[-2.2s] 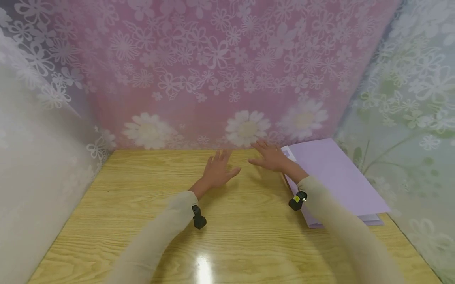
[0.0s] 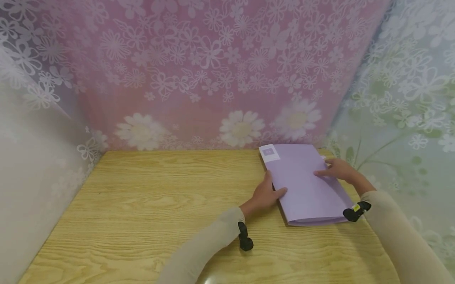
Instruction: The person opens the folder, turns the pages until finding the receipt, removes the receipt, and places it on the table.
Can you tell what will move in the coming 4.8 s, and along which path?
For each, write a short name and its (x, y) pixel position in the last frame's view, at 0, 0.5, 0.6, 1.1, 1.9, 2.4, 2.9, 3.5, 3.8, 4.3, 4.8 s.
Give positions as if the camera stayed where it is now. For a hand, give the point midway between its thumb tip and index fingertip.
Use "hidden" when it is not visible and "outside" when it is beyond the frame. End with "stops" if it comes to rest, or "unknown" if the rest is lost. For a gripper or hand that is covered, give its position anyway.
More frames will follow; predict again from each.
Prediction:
purple folder: (304, 183) (277, 178) (271, 176) (240, 174) (213, 179) stops
left hand: (280, 177) (252, 171) (246, 170) (217, 168) (190, 173) (188, 175) (188, 177) (201, 182) (212, 190) (224, 202) (226, 202)
right hand: (324, 167) (299, 162) (294, 161) (268, 161) (244, 167) (244, 170) (244, 174) (248, 177) (249, 180) stops

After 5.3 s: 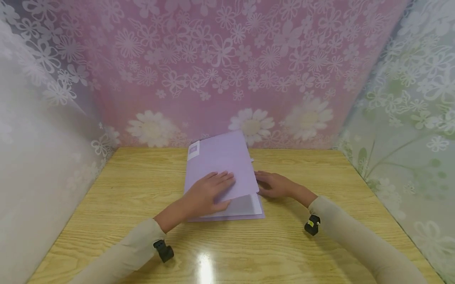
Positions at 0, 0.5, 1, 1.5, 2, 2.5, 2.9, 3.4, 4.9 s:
purple folder: (220, 175) (212, 176) (193, 177) (188, 180) (185, 180) stops
left hand: (237, 190) (226, 167) (194, 155) (149, 154) (116, 174) (131, 189) (142, 189) (146, 189) (213, 183)
right hand: (259, 182) (260, 182) (259, 183) (259, 183) (260, 183) (259, 183) (259, 183) (259, 183) (252, 159)

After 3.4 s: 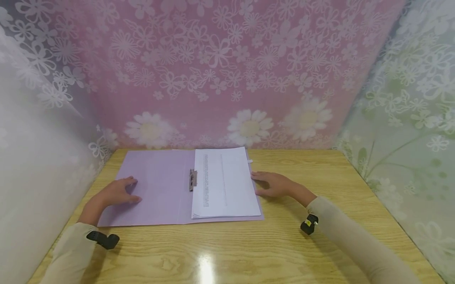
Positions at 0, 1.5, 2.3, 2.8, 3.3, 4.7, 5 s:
left hand: (144, 191) (211, 185) (216, 199) unknown
right hand: (258, 184) (251, 160) (248, 156) (246, 154) (248, 153) (234, 168) (231, 169)

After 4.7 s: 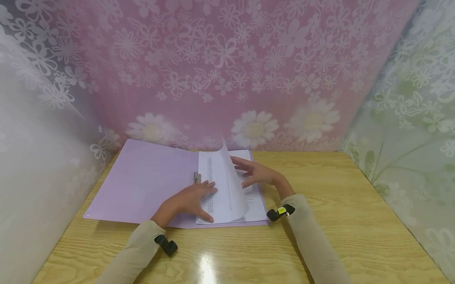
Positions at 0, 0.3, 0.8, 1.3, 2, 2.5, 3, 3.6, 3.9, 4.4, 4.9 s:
white page with printed chart: (225, 183) (225, 181) (223, 178) (218, 178) (208, 179) (200, 180) (193, 182) (185, 182) (180, 181) (177, 182) (176, 185)
left hand: (221, 204) (220, 204) (218, 186) (219, 170) (214, 177) (213, 182) (209, 182) (205, 182) (207, 184) (206, 187) (204, 189)
right hand: (239, 171) (235, 172) (230, 173) (226, 172) (220, 172) (220, 174) (232, 168) (250, 162) (253, 163) stops

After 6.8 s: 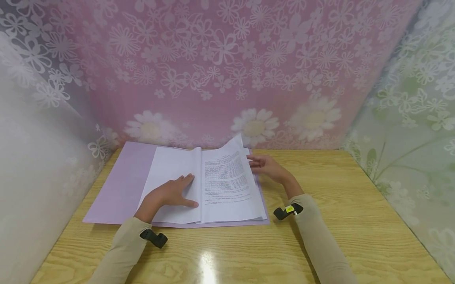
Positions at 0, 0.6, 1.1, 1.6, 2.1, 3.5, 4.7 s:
white page with text paragraphs: (227, 181) (223, 181) (221, 181) (221, 178) (218, 177) (206, 181) (186, 180)
right hand: (251, 164) (241, 168) (233, 171) (229, 173) (226, 174) (220, 177) (233, 167)

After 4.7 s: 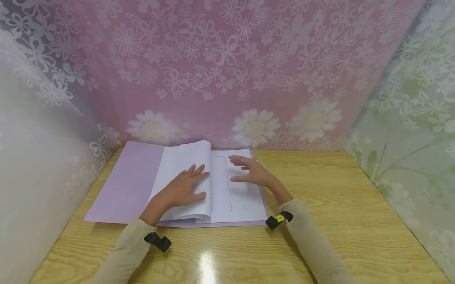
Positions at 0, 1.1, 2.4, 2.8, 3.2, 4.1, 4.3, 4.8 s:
white page with text paragraphs: (187, 180) (176, 183) stops
left hand: (213, 182) (202, 186) stops
right hand: (234, 168) (251, 163) (252, 160) (251, 158) (251, 158) (252, 159) (251, 157) (249, 154)

